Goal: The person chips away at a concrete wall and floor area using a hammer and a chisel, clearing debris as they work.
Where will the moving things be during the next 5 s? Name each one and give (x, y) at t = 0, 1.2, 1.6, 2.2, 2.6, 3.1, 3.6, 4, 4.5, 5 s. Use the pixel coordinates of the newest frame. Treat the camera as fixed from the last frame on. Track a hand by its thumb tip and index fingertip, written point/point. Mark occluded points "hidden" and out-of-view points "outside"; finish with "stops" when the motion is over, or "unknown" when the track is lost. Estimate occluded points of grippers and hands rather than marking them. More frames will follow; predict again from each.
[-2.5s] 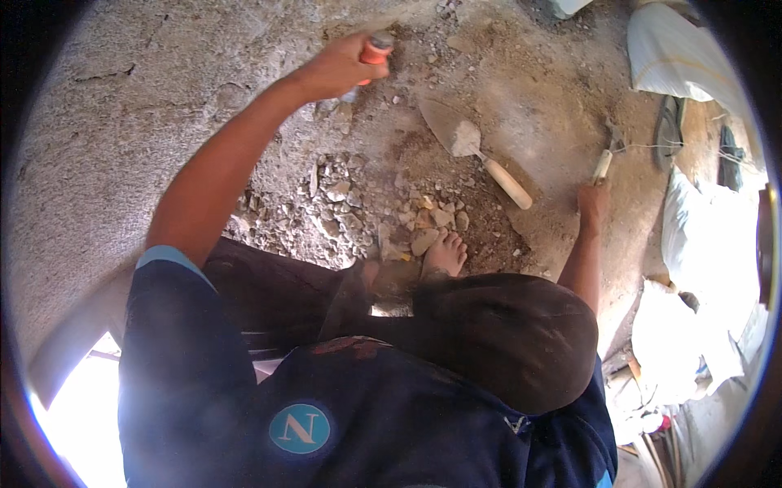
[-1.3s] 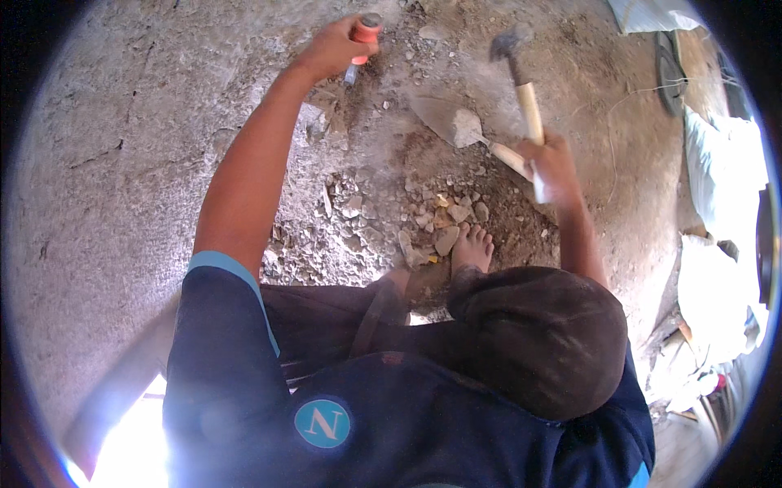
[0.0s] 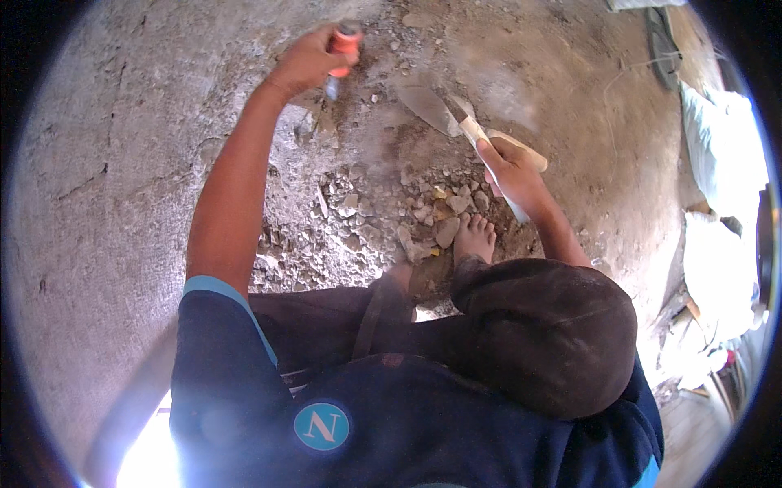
orange-handled chisel: (341, 59) (375, 75) (377, 76) (368, 81) (370, 84) (364, 88) (367, 91) (367, 93) (380, 129) (269, 104)
claw hammer with wooden handle: (481, 146) (473, 132) (474, 100) (442, 115) (437, 119) (448, 108) (476, 89) (468, 107) (521, 120) (473, 119)
left hand: (356, 59)/(351, 41) (379, 87)/(375, 73) (380, 89)/(372, 81) (376, 91)/(364, 84) (371, 94)/(361, 87) (373, 92)/(353, 91) (374, 99)/(351, 97) (373, 107)/(364, 98) (387, 148)/(387, 142) (276, 76)/(263, 71)
right hand: (478, 147)/(482, 162) (458, 141)/(463, 142) (452, 103)/(463, 104) (439, 128)/(442, 129) (445, 124)/(449, 121) (445, 122)/(449, 118) (464, 114)/(465, 108) (460, 134)/(463, 136) (504, 136)/(510, 134) (465, 141)/(467, 135)

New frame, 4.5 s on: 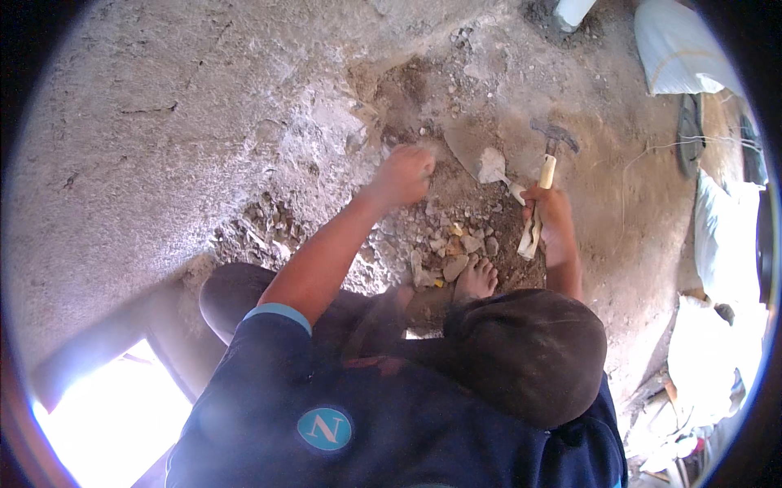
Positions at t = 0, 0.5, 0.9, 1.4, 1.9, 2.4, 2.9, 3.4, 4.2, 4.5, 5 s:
orange-handled chisel: (422, 159) (338, 107) (234, 191) (239, 180) (264, 152) (291, 152) (279, 201) (348, 66) (394, 47) (392, 45) (389, 78)
claw hammer with wooden handle: (545, 181) (503, 170) (455, 195) (452, 195) (449, 214) (559, 157) (487, 212) (489, 195) (504, 189) stops
left hand: (423, 176)/(425, 171) (352, 86)/(341, 77) (245, 173)/(244, 152) (246, 156)/(244, 137) (262, 126)/(261, 117) (288, 133)/(283, 116) (301, 181)/(300, 175) (367, 68)/(360, 39) (409, 52)/(404, 34) (398, 52)/(399, 29) (404, 64)/(394, 45)
right hand: (527, 191)/(532, 191) (493, 187)/(495, 182) (460, 203)/(464, 194) (448, 208)/(455, 206) (458, 232)/(459, 222) (556, 191)/(561, 179) (497, 236)/(500, 228) (490, 224)/(495, 215) (494, 214)/(500, 204) (495, 221)/(501, 215) (496, 219)/(502, 216)

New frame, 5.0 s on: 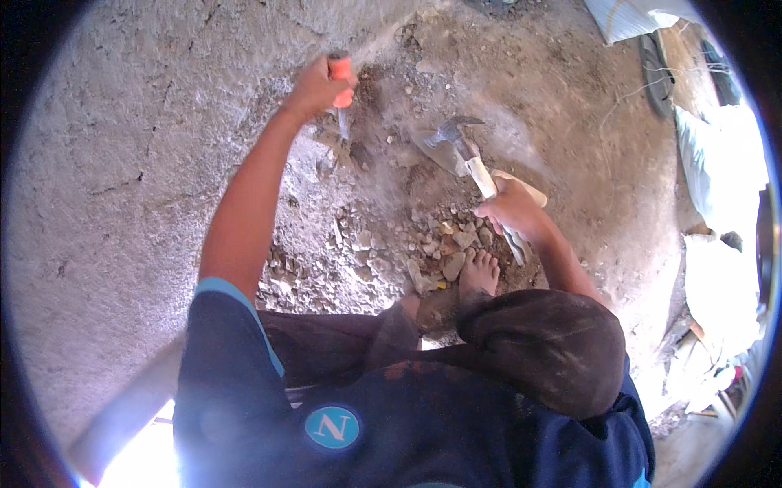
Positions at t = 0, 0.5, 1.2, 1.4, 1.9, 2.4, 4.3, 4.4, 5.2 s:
orange-handled chisel: (342, 95) (335, 69) (329, 74) (354, 75) (346, 79) (307, 77) (251, 246) (251, 243) (249, 257)
claw hammer with wooden handle: (485, 183) (475, 182) (477, 180) (477, 178) (473, 181) (474, 176) (381, 115) (383, 118) (442, 161)
left hand: (353, 77)/(339, 61) (344, 74)/(333, 58) (334, 73)/(323, 52) (358, 66)/(343, 55) (343, 88)/(340, 67) (322, 72)/(301, 59) (261, 239)/(261, 218) (260, 239)/(260, 217) (256, 253)/(255, 231)
right hand: (481, 210)/(486, 206) (470, 206)/(477, 202) (471, 204)/(475, 198) (470, 203)/(475, 199) (462, 195)/(476, 201) (461, 191)/(473, 197) (396, 114)/(396, 102) (393, 121)/(396, 110) (441, 167)/(444, 160)

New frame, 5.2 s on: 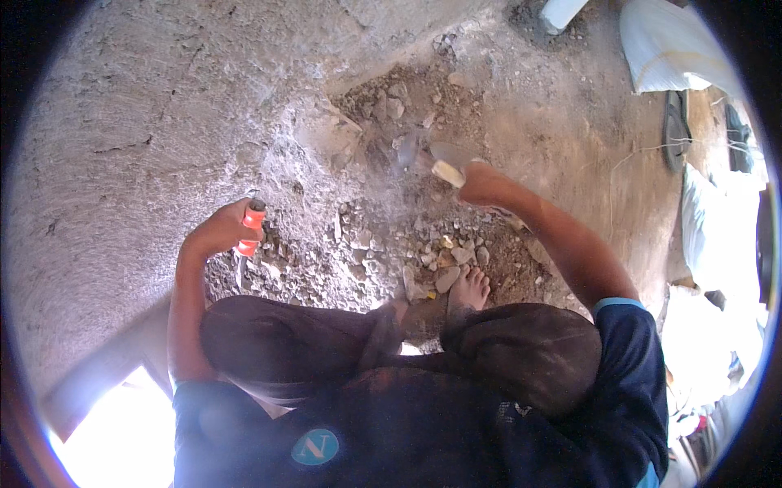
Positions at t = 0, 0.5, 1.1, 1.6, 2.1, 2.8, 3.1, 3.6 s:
orange-handled chisel: (248, 242) (251, 225) (244, 223) (248, 222) (244, 231) (247, 227) (247, 239) (246, 237)
claw hammer with wooden handle: (455, 178) (396, 130) (409, 121) (402, 129) (446, 101) (423, 125) (431, 214) (424, 178)
left hand: (256, 238)/(258, 215) (261, 221)/(261, 200) (251, 219)/(253, 195) (257, 217)/(256, 194) (253, 226)/(255, 205) (255, 225)/(257, 201) (258, 231)/(259, 208) (259, 234)/(261, 210)
right hand: (453, 184)/(457, 178) (400, 151)/(405, 147) (410, 138)/(415, 133) (405, 149)/(410, 141) (444, 129)/(451, 131) (423, 147)/(430, 145) (444, 223)/(448, 216) (429, 200)/(434, 194)

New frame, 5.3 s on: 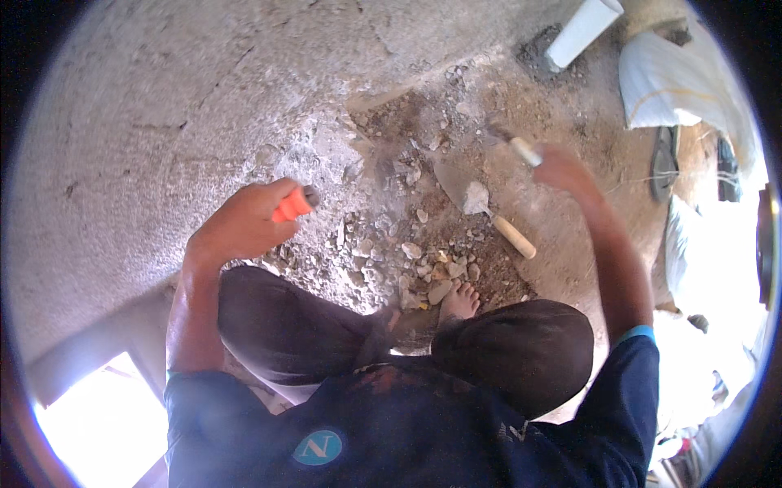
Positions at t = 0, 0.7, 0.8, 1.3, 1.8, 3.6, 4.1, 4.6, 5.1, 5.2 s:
orange-handled chisel: (287, 209) (317, 98) (304, 95) (304, 91) (307, 85) (284, 98) (287, 98) (283, 104) (280, 86) (287, 88)
claw hammer with wooden handle: (528, 152) (449, 132) (528, 108) (453, 133) (424, 151) (509, 111) (454, 142) (417, 157) (405, 180) (520, 121)
left hand: (292, 220)/(292, 195) (325, 106)/(315, 81) (317, 104)/(305, 78) (315, 98)/(308, 73) (314, 83)/(303, 59) (298, 103)/(286, 78) (301, 95)/(289, 69) (294, 107)/(281, 84) (293, 90)/(283, 67) (303, 90)/(293, 67)
right hand: (535, 166)/(537, 152) (442, 149)/(441, 152) (502, 115)/(501, 120) (447, 155)/(445, 156) (442, 164)/(445, 162) (494, 137)/(490, 132) (449, 188)/(444, 182) (421, 213)/(419, 207) (408, 214)/(413, 213) (500, 151)/(498, 155)

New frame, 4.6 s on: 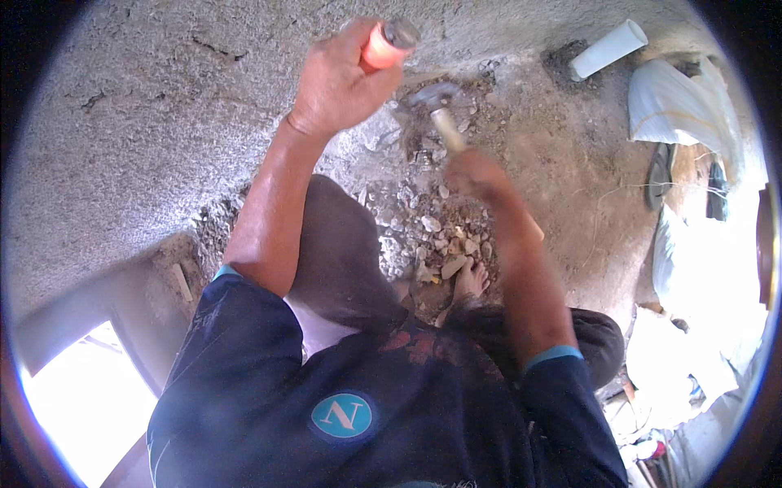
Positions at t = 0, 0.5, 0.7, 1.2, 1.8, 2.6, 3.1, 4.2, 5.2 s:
orange-handled chisel: (382, 51) (388, 34) (394, 38) (387, 32) (405, 24) (312, 52) (335, 44) (373, 30) (411, 33)
claw hammer with wooden handle: (452, 137) (435, 157) (552, 121) (494, 132) (495, 139) (641, 125) (602, 104) (596, 113) (536, 123)
left hand: (393, 57)/(385, 33) (401, 42)/(396, 19) (409, 44)/(404, 22) (399, 35)/(392, 5) (420, 31)/(411, 3) (340, 51)/(328, 29) (357, 47)/(348, 30) (395, 39)/(384, 17) (424, 38)/(412, 12)
right hand: (448, 189)/(447, 183) (434, 189)/(437, 189) (531, 144)/(528, 147) (492, 167)/(486, 167) (476, 156)/(484, 172) (584, 106)/(583, 107) (569, 109)/(561, 107) (559, 120)/(555, 121) (517, 150)/(516, 152)

